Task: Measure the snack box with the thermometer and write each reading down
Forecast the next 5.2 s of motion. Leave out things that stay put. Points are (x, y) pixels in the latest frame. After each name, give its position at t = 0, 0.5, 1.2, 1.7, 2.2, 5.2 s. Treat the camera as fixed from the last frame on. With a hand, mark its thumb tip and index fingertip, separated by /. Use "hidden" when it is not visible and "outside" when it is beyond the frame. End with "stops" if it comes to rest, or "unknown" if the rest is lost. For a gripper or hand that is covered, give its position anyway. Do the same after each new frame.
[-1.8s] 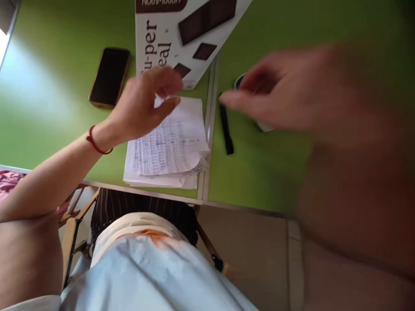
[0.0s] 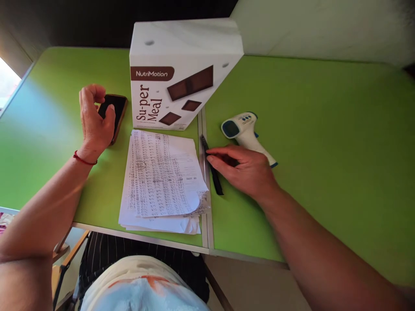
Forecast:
left hand: (113, 104)/(102, 96) (119, 105)/(105, 96) (118, 105)/(104, 96) (120, 104)/(105, 97) (123, 107)/(107, 97) (130, 113)/(112, 105)

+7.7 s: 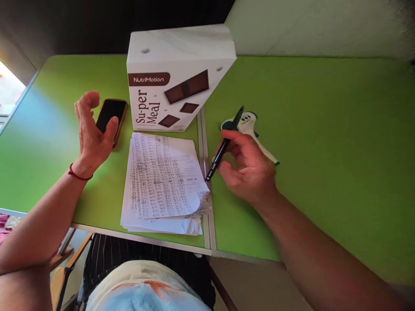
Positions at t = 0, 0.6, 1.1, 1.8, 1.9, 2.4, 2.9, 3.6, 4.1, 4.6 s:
white Super Meal snack box: (173, 83) (173, 83) (173, 83) (173, 83) (173, 83) (173, 83) (168, 89) (154, 115) (154, 145) (143, 153)
white and blue infrared thermometer: (248, 127) (248, 127) (248, 127) (248, 127) (248, 127) (248, 127) (248, 127) (245, 124) (259, 138) (185, 190)
black pen: (224, 143) (210, 157) (209, 157) (212, 156) stops
left hand: (123, 124)/(102, 100) (114, 134)/(94, 109) (117, 136)/(98, 110) (118, 146)/(104, 112) (117, 147)/(103, 110) (114, 150)/(100, 115) (115, 147)/(96, 114) (129, 146)/(127, 119) (138, 162)/(135, 150) (131, 174)/(125, 164)
right hand: (214, 159)/(213, 136) (204, 159)/(198, 148) (201, 158)/(199, 149) (202, 158)/(199, 149) (202, 158)/(199, 148) (200, 158)/(196, 148) (173, 136)/(192, 91) (197, 130)/(188, 113) (234, 145)/(237, 144) (156, 215)/(156, 204)

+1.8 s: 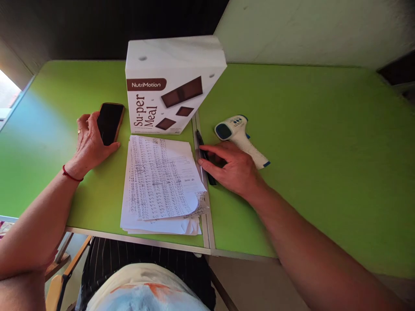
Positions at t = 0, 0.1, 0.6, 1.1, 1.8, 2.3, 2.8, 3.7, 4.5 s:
white Super Meal snack box: (169, 88) (169, 88) (169, 88) (166, 89) (150, 106) (152, 140) (139, 150) (141, 152) (143, 152)
white and blue infrared thermometer: (238, 135) (238, 135) (238, 135) (238, 135) (238, 126) (251, 139) (183, 191) (169, 173) (168, 173)
left hand: (116, 148)/(101, 114) (115, 149)/(101, 113) (112, 152)/(98, 117) (113, 150)/(94, 117) (129, 148)/(125, 122) (137, 163)/(134, 151) (130, 176)/(124, 166) (131, 179)/(128, 167) (131, 179)/(127, 166)
right hand: (198, 159)/(195, 150) (198, 159)/(195, 150) (196, 159)/(192, 149) (170, 138)/(188, 95) (194, 132)/(184, 115) (229, 146)/(231, 145) (157, 214)/(156, 205) (145, 184)/(146, 200) (144, 182)/(146, 198)

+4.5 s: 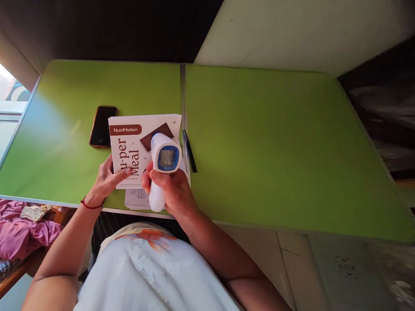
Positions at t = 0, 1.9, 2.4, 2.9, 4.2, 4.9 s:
white Super Meal snack box: (144, 149) (161, 101) stops
white and blue infrared thermometer: (163, 164) (220, 149) stops

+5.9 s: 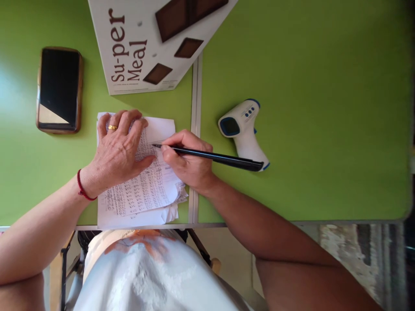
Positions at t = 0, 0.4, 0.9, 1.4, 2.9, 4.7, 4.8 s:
white Super Meal snack box: (154, 36) (154, 36) (154, 36) (154, 36) (154, 36) outside (150, 2)
white and blue infrared thermometer: (243, 131) (243, 131) (243, 131) (243, 131) (243, 131) (263, 73) (239, 74)
black pen: (207, 155) (207, 156) (208, 156) (210, 157) (205, 156) (202, 182) (202, 182)
left hand: (148, 154)/(148, 127) (148, 154)/(148, 127) (150, 155)/(148, 126) (149, 155)/(148, 126) (148, 154)/(147, 127) (130, 77)/(111, 56) (130, 79)/(112, 61)
right hand: (160, 147)/(162, 150) (160, 148)/(163, 151) (161, 146)/(164, 150) (164, 145)/(167, 149) (162, 145)/(166, 150) (219, 116)/(222, 106) (204, 108)/(200, 106)

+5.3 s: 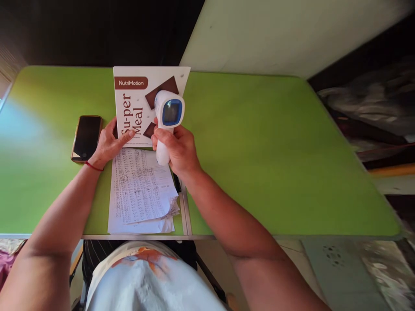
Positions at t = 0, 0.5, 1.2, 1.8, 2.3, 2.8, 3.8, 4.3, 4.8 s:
white Super Meal snack box: (148, 106) (149, 107) (149, 107) (149, 107) (150, 105) (147, 97) stops
white and blue infrared thermometer: (167, 119) (167, 121) (164, 122) (166, 125) (201, 134) (202, 142) stops
black pen: (177, 181) (177, 181) (177, 181) (177, 181) (177, 181) (177, 181) (194, 170) (188, 172) (184, 172)
left hand: (137, 131)/(130, 124) (138, 133)/(130, 124) (137, 135)/(130, 124) (136, 134)/(128, 122) (138, 133)/(125, 120) (127, 135)/(121, 133) (171, 242)/(175, 200) (170, 244)/(181, 207) (172, 245)/(183, 210)
right hand: (152, 127)/(156, 136) (152, 125)/(150, 137) (152, 124)/(150, 137) (152, 128)/(152, 139) (188, 143)/(197, 140) (197, 143)/(209, 138) (176, 158)/(166, 158) (160, 169)/(162, 172) (158, 169)/(160, 174)

